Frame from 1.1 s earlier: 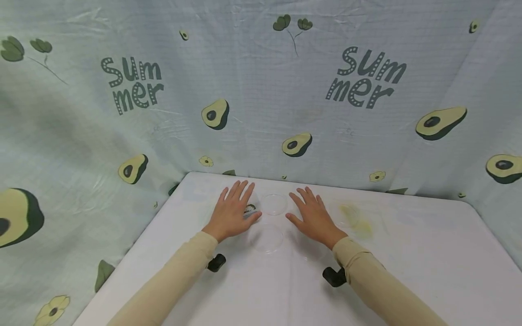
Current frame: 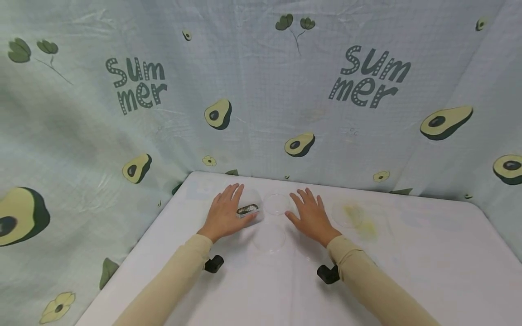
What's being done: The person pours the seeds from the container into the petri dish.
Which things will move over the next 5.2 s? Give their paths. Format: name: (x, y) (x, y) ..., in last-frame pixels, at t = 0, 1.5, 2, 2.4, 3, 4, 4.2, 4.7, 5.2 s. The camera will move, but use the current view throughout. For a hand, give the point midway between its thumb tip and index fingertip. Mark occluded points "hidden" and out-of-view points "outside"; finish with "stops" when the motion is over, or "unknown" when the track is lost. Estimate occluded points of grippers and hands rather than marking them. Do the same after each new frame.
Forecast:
clear plastic seed container: (248, 208) (248, 208) (247, 207) (247, 206) (247, 200) (253, 192) (254, 192) (256, 190) (259, 190)
pile of small dark seeds: (248, 209) (248, 209) (246, 209) (245, 207) (245, 202) (250, 195) (251, 196) (253, 195) (255, 194)
left hand: (246, 199) (239, 204) (241, 205) (241, 203) (242, 199) (247, 193) (248, 193) (249, 190) (251, 189)

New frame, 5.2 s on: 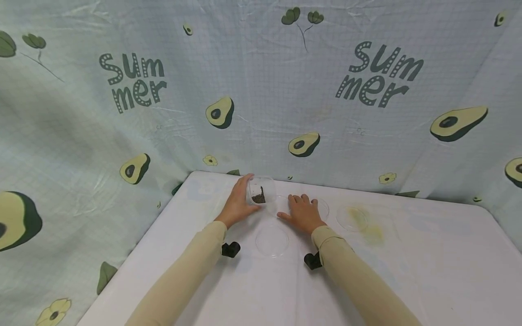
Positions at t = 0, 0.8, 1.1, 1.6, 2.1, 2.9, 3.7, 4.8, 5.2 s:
clear plastic seed container: (262, 192) (264, 191) (266, 191) (269, 190) (270, 190) (272, 191) (275, 192) stops
pile of small dark seeds: (259, 197) (260, 197) (262, 196) (264, 195) (265, 195) (267, 197) (270, 198) (273, 200) (275, 202)
left hand: (254, 190) (256, 189) (258, 188) (262, 188) (263, 188) (266, 188) (269, 189) (274, 190) (274, 190)

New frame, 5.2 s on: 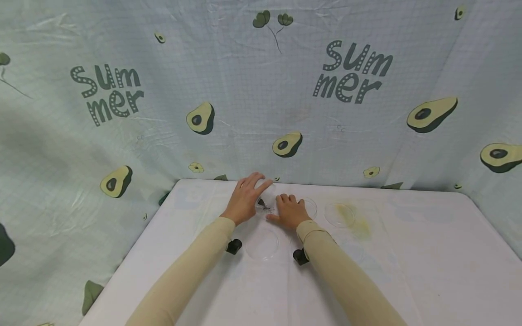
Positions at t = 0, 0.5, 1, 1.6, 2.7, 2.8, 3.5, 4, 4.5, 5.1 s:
clear plastic seed container: (263, 195) (265, 194) (265, 194) (265, 194) (265, 195) (265, 194) (261, 191) (255, 191) (251, 192) (244, 197)
left hand: (260, 192) (260, 192) (260, 191) (261, 191) (261, 191) (261, 191) (253, 187) (246, 187) (241, 190) (237, 194)

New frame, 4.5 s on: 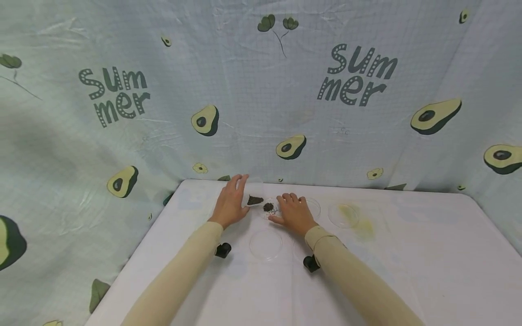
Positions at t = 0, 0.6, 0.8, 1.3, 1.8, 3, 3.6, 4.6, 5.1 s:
clear plastic seed container: (254, 193) (248, 198) (245, 200) (240, 205) stops
clear round petri dish lid: (266, 244) (266, 244) (266, 244) (266, 244) (266, 244) (266, 244) (266, 244) (268, 237) (268, 233)
left hand: (245, 191) (241, 195) (239, 197) (233, 201) (231, 204) (245, 198) stops
right hand: (271, 209) (269, 210) (269, 211) (264, 215) (261, 218) (259, 240) (259, 245) (262, 235) (262, 233)

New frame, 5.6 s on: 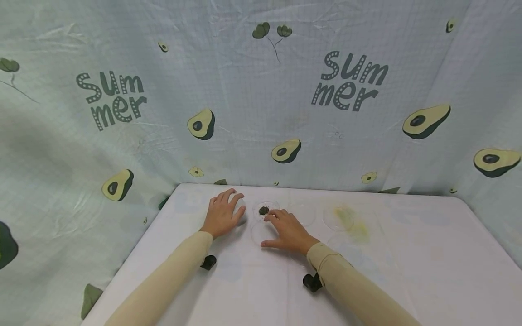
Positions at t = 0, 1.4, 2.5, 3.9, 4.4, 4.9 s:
clear round petri dish lid: (266, 232) (266, 224) (267, 218) (267, 213) stops
right hand: (259, 233) (260, 225) (259, 219) (260, 214) (259, 212) (265, 211)

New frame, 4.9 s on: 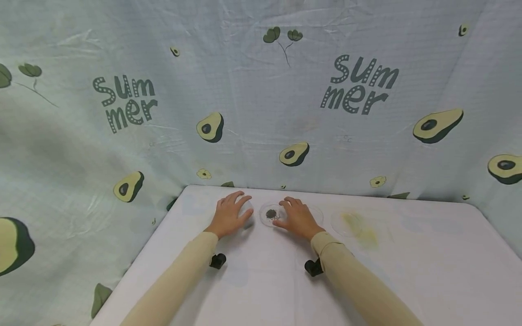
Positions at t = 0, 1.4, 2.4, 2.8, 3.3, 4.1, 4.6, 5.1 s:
clear plastic seed container: (244, 213) (244, 213) (240, 212) (241, 211) (242, 205) (254, 200) (263, 198) (269, 197)
right hand: (273, 213) (296, 215) (307, 217) stops

